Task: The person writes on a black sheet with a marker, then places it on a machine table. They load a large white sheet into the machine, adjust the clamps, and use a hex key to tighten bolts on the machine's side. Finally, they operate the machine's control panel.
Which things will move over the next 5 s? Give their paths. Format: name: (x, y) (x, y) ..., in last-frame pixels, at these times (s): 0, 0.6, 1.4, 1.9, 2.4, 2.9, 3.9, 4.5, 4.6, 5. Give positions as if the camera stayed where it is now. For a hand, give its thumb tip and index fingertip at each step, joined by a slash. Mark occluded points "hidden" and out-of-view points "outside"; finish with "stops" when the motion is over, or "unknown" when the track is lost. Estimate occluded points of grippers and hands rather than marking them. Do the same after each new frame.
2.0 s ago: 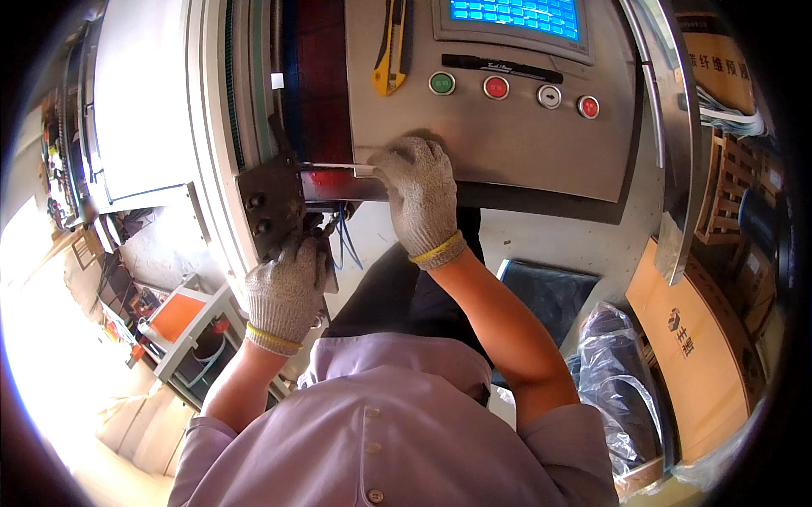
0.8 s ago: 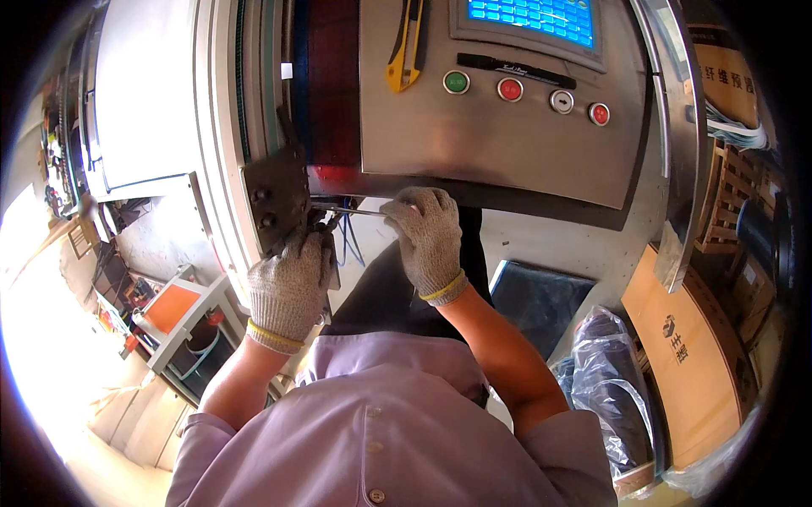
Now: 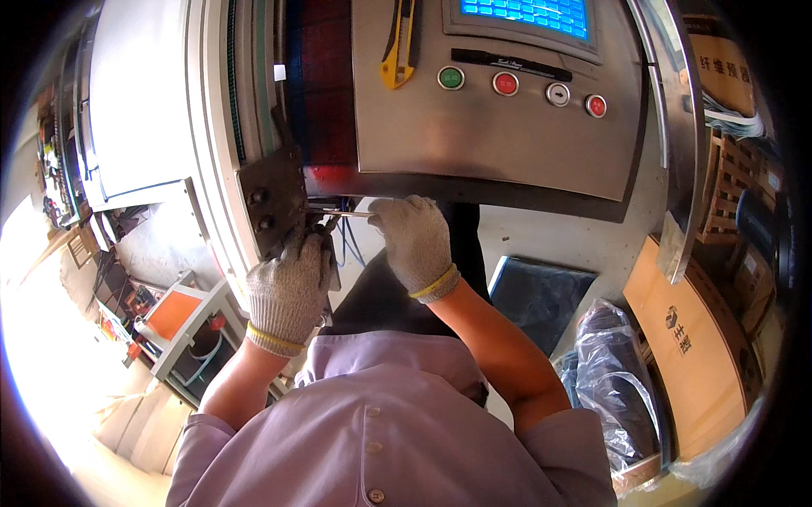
metal hex key: (348, 214) (470, 148) outside hidden hidden hidden hidden hidden hidden hidden
long steel guard cover: (676, 101) (676, 101) hidden outside outside outside hidden hidden hidden hidden
large white sheet with glossy black underside: (140, 82) (140, 82) (140, 82) (140, 82) (140, 82) (140, 82) (109, 103) (101, 59) (106, 58) (99, 71)
left hand: (323, 257)/(314, 250) (322, 255)/(313, 242) (184, 161)/(175, 148) (219, 139)/(191, 124) (218, 140)/(198, 115) (215, 143)/(203, 119) (113, 182)/(119, 182) (100, 192)/(83, 176) (99, 193)/(82, 179) (96, 195)/(78, 181)
right hand: (376, 221)/(377, 215) (507, 166)/(506, 157) (648, 28)/(644, 7) (669, 232)/(643, 226) (427, 237)/(408, 235) (407, 236)/(417, 232) (209, 171)/(205, 139) (227, 171)/(235, 135) (232, 172)/(244, 143) (207, 181)/(213, 163)

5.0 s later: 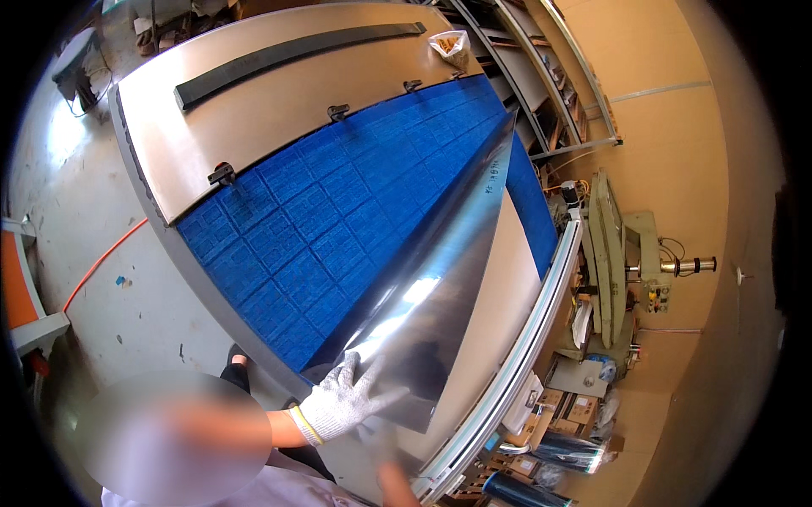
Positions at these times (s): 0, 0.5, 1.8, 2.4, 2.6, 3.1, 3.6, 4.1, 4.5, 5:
large white sheet with glossy black underside: (450, 298) (452, 296) (409, 280) (418, 311) (419, 309) (418, 300) (417, 299) (420, 298) (414, 295) (429, 309)
left hand: (364, 396)/(406, 389) (367, 402)/(408, 395) (296, 335)/(302, 315) (276, 342)/(278, 337) (274, 338)/(270, 333) (254, 297)/(248, 307) (251, 291)/(249, 305) (253, 293)/(255, 303) (245, 288)/(250, 297) (319, 381)/(304, 388)
right hand: (357, 428)/(363, 418) (356, 430)/(365, 416) (353, 423)/(376, 411) (377, 424)/(358, 417) (374, 420)/(364, 419) (370, 415)/(354, 421) (370, 417)/(355, 425) (374, 416)/(358, 422) (372, 415)/(357, 419) (428, 496)/(427, 496)

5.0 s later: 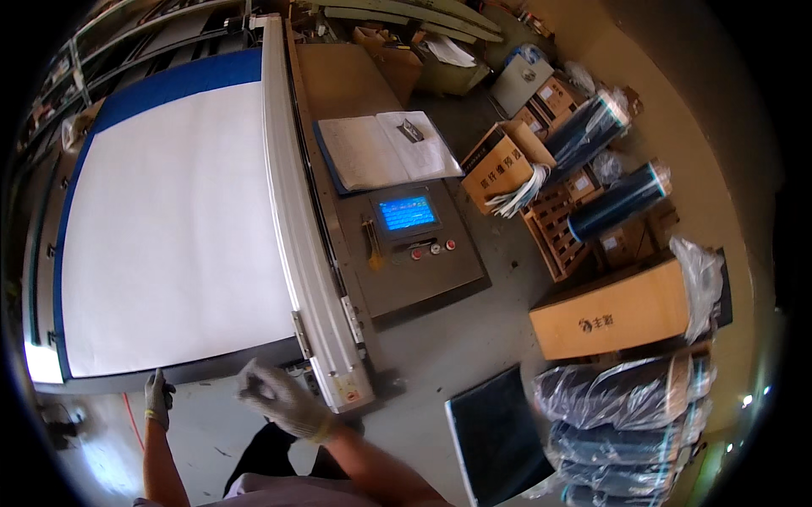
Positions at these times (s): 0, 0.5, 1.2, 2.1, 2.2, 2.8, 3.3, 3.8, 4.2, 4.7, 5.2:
large white sheet with glossy black underside: (175, 228) (168, 226) (157, 224) (149, 225) (150, 225) (157, 222) (159, 221) (161, 224) (162, 227) (160, 234) (157, 243)
small dark metal plate: (410, 131) (410, 131) (410, 131) (407, 132) (408, 133) (411, 160) stops
left hand: (156, 366)/(161, 381) (206, 341)/(201, 350) (221, 374)/(183, 340) (225, 390)/(182, 348) (225, 392)/(181, 349) (226, 388)/(182, 346) (223, 379)/(186, 335) (229, 373)/(191, 330) (227, 374)/(189, 331) (224, 382)/(185, 335) (220, 386)/(185, 337)
right hand: (244, 387)/(249, 386) (427, 300)/(439, 310) (443, 278)/(452, 281) (408, 140)/(406, 134) (408, 141)/(406, 136) (442, 191)/(439, 192) (457, 254)/(456, 253) (439, 266)/(438, 266) (442, 260)/(441, 260) (410, 219)/(403, 206) (416, 220)/(410, 210)

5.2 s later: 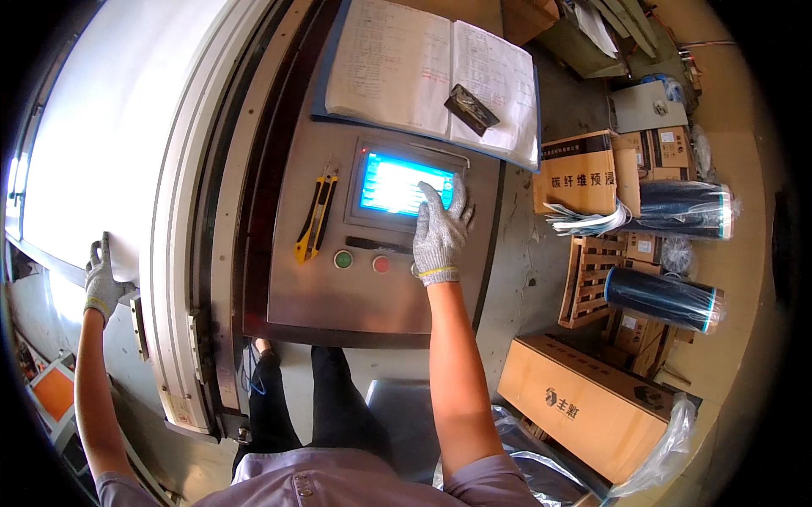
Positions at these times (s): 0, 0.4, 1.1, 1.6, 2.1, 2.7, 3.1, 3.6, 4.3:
large white sheet with glossy black underside: (104, 117) (102, 119) (103, 115) (101, 109) (103, 120) (100, 111) (106, 100) (120, 96) (116, 93)
left hand: (124, 291)/(102, 231) (127, 293)/(102, 232) (128, 294)/(102, 232) (133, 288)/(105, 228) (143, 281)/(112, 227) (134, 275)/(111, 220) (137, 280)/(112, 219) (135, 276)/(111, 217) (129, 279)/(105, 217)
right hand: (425, 204)/(425, 185) (405, 212)/(404, 190) (462, 182)/(464, 169) (471, 173)/(470, 161) (339, 279)/(352, 258) (343, 269)/(358, 249) (346, 275)/(357, 248) (343, 265)/(373, 253) (342, 263)/(375, 255)

